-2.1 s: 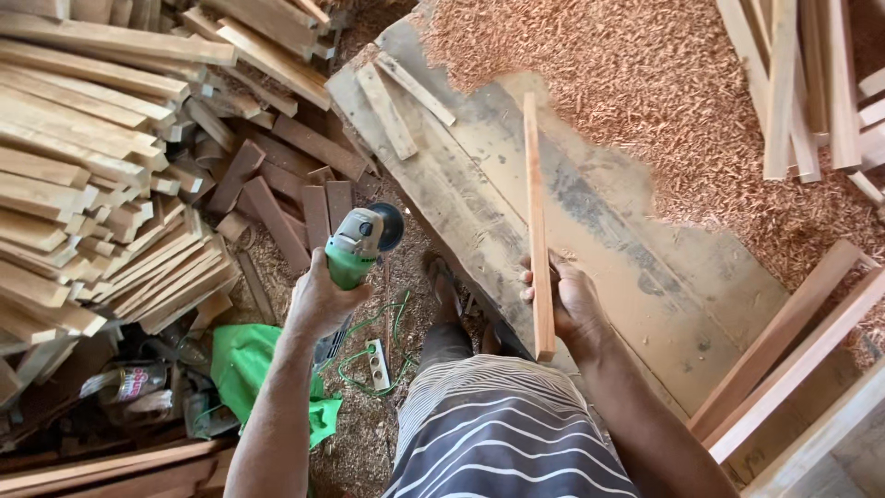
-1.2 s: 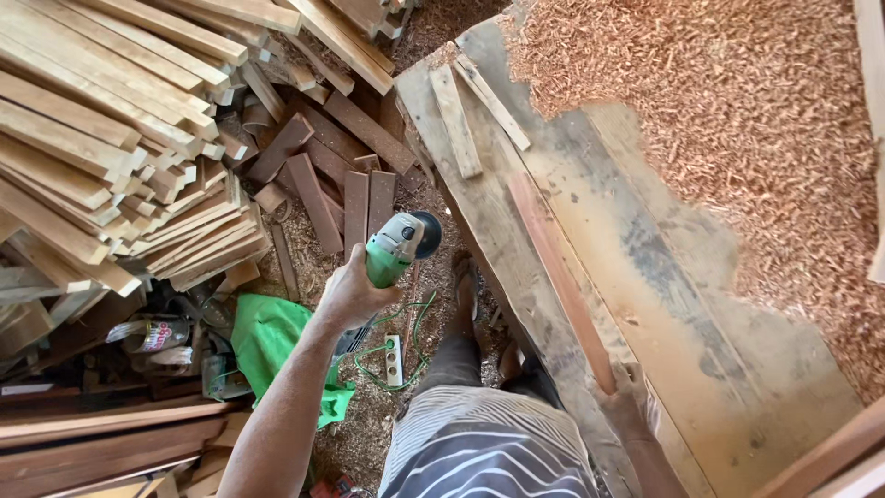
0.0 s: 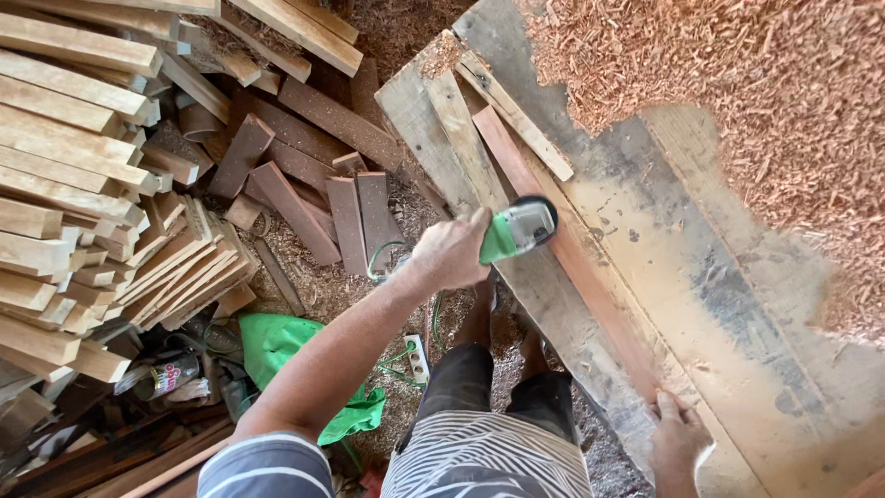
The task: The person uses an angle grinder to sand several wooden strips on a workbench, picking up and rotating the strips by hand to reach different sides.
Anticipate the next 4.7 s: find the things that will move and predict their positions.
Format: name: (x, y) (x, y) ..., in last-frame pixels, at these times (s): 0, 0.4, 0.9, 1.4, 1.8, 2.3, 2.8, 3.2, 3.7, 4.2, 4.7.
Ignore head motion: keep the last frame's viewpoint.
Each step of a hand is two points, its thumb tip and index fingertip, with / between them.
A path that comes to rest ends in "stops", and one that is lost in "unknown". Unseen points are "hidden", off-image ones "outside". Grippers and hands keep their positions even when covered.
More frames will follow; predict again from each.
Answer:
green angle grinder: (509, 232) (472, 163) (469, 181) (505, 234) (584, 368) (534, 244) (620, 409) (567, 343) (614, 418) (600, 373) (637, 471)
reddish wooden strip: (567, 253) (564, 254) (568, 254) (556, 250) (547, 245) (551, 253) (551, 248) (572, 272) (572, 276) (571, 271) (567, 265)
left hand: (472, 250)/(478, 209) (457, 211)/(446, 153) (458, 227)/(447, 185) (476, 275)/(477, 234) (548, 396)/(551, 346) (525, 291)/(506, 251) (587, 441)/(589, 393) (556, 389)/(539, 351) (589, 445)/(584, 408) (589, 419)/(573, 374) (619, 497)/(601, 451)
right hand: (658, 395)/(660, 394) (656, 395)/(658, 394) (664, 401)/(663, 399) (658, 400)/(657, 396) (654, 393)/(653, 394) (651, 399)/(652, 396) (658, 385)/(659, 385) (584, 255)/(617, 260) (547, 271)/(576, 260) (550, 269)/(571, 251) (574, 254)/(594, 259)

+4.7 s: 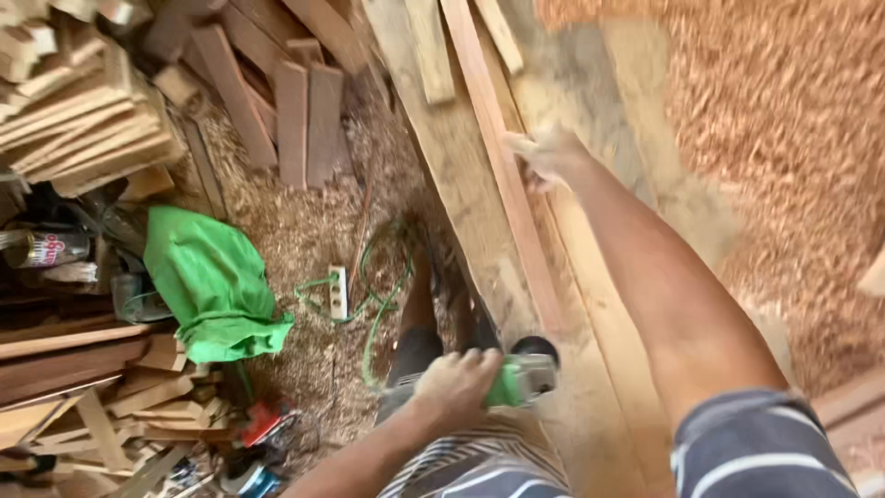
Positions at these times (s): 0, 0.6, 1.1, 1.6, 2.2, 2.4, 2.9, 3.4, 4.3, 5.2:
green angle grinder: (519, 378) (332, 309) (309, 200) outside (438, 66) (444, 60) (415, 17) (423, 19) (433, 34) (458, 173)
reddish wooden strip: (501, 155) (491, 202) (492, 154) (495, 142) (493, 155) (492, 157) (492, 162) (487, 149) (483, 131) (486, 106)
left hand: (495, 399)/(489, 355) (351, 363)/(309, 324) (323, 257)/(283, 217) outside (389, 89)/(411, 55) (401, 84)/(416, 47) (374, 38)/outside (389, 67)/(394, 5) (417, 90)/(403, 38) (428, 222)/(424, 177)
right hand: (509, 143)/(529, 156) (505, 335)/(521, 309) (514, 302)/(528, 291) (530, 303)/(552, 286) (528, 308)/(543, 289) (529, 312)/(541, 301) (532, 316)/(543, 304) (531, 313)/(544, 295) (528, 302)/(536, 283) (515, 71)/(546, 92)

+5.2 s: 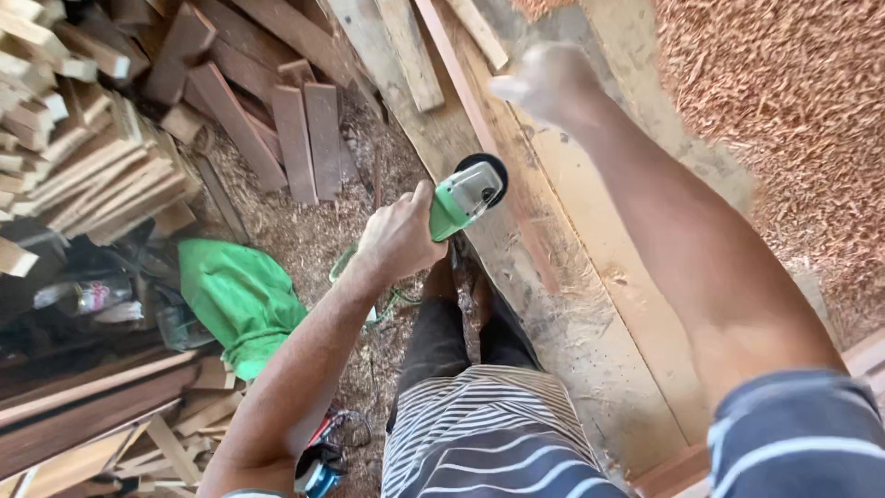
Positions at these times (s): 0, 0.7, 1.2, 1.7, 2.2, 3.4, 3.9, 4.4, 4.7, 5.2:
green angle grinder: (463, 198) (516, 286) (496, 252) (538, 356) (380, 274) (469, 287) (460, 294) (370, 245) (324, 213) (358, 35)
reddish wooden strip: (481, 130) (483, 139) (482, 148) (482, 149) (514, 147) hidden hidden hidden hidden hidden
reddish wooden strip: (779, 424) (779, 424) (779, 424) (779, 424) (779, 424) (832, 454) outside (673, 280) (534, 221) (507, 148)
left hand: (442, 249)/(431, 207) (485, 313)/(488, 275) (476, 296)/(471, 249) (501, 367)/(507, 336) (397, 319)/(356, 288) (474, 344)/(434, 299) (470, 355)/(426, 311) (384, 313)/(335, 263) (339, 270)/(301, 237) (354, 95)/(329, 47)
right hand: (504, 92)/(538, 108) (450, 118)/(477, 119) (450, 122)/(475, 124) (460, 120)/(487, 123) (570, 257)/(575, 252) (733, 474)/(724, 472) outside (629, 391)/(642, 372) (567, 337)/(588, 321) (584, 274)/(603, 273)

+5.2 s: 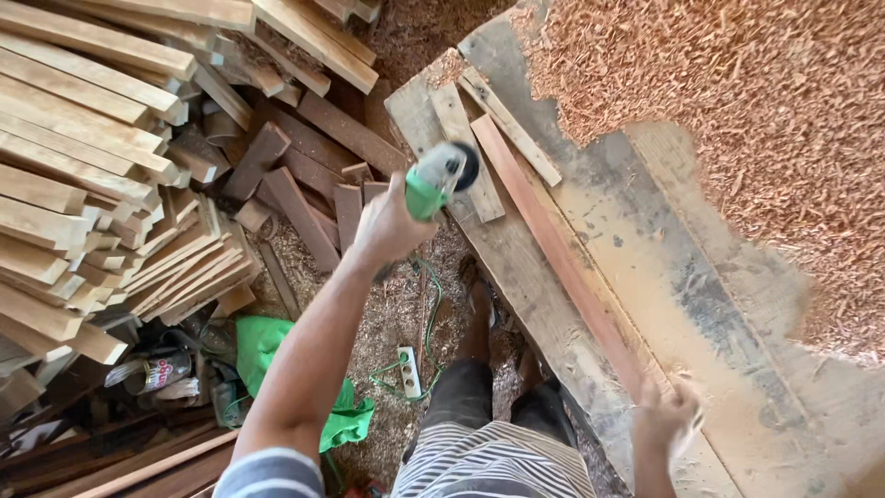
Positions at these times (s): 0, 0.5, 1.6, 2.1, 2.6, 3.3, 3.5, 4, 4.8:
green angle grinder: (436, 180) (492, 214) (461, 156) (512, 250) (536, 282) (573, 329) (604, 381) (562, 322) (577, 350)
left hand: (432, 227)/(410, 189) (459, 241)/(467, 204) (448, 198)/(430, 149) (495, 291)/(486, 253) (520, 328)/(510, 281) (546, 369)/(545, 326) (572, 412)/(571, 361) (543, 368)/(531, 322) (559, 389)/(547, 349)
right hand: (643, 373)/(661, 371) (647, 401)/(649, 402) (652, 402)/(654, 404) (646, 399)/(650, 406) (646, 400)/(647, 407) (642, 396)/(645, 400) (643, 392)/(645, 397) (643, 394)/(646, 400) (532, 274)/(554, 244)

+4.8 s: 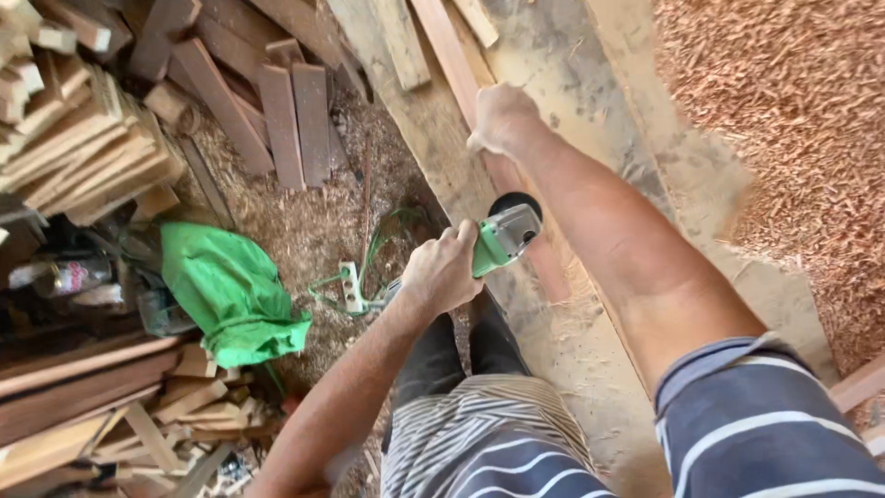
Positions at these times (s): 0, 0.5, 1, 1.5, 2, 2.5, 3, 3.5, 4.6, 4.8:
green angle grinder: (501, 237) (543, 336) (509, 283) (452, 324) (343, 305) (301, 240) outside outside (406, 46) (450, 134)
reddish wooden strip: (487, 138) (493, 162) (491, 154) (483, 141) (478, 155) (470, 121) (476, 119) (473, 118) (466, 101) (464, 94)
left hand: (478, 278)/(468, 235) (508, 356)/(514, 316) (479, 313)/(482, 273) (433, 372)/(427, 326) (357, 361)/(323, 324) (326, 296)/(283, 262) (289, 3)/outside (327, 16)/outside (379, 96)/(376, 45) (411, 178)/(417, 130)
right hand: (461, 151)/(490, 119) (460, 149)/(494, 133) (462, 149)/(498, 132) (541, 171)/(550, 166) (515, 303)/(533, 280) (526, 271)/(533, 254) (534, 281)/(548, 263) (535, 281)/(545, 266) (536, 283)/(542, 274) (532, 278)/(539, 266)

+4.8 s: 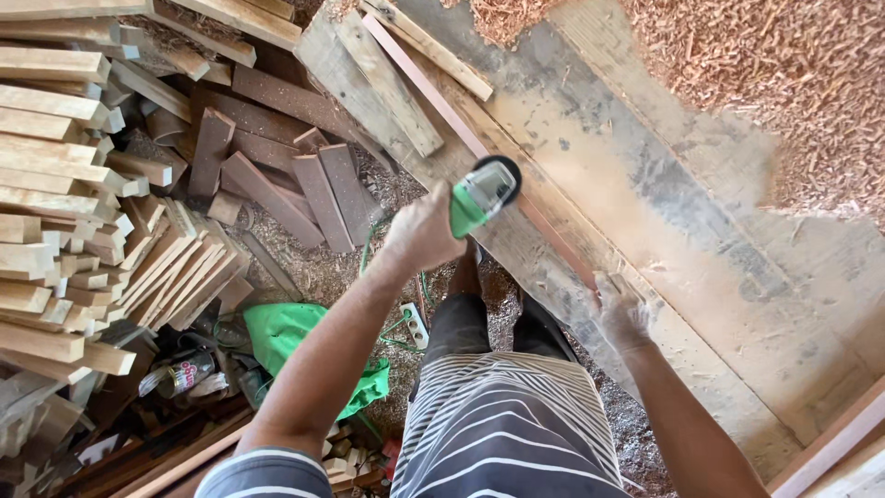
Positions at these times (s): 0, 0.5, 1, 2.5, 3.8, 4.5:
green angle grinder: (480, 195) (467, 186) (523, 284) (442, 289) (380, 206) hidden
reddish wooden strip: (481, 154) (488, 161) (491, 167) (491, 167) (491, 167) (503, 162)
left hand: (456, 242)/(450, 199) (471, 247)/(450, 202) (515, 331)/(495, 284) (491, 310)/(440, 281) (420, 226)/(392, 201) unknown
right hand: (587, 292)/(591, 280) (588, 290)/(593, 277) (627, 207)/(632, 204) (509, 370)/(498, 381) (470, 304)/(464, 303) (575, 270)/(579, 265)

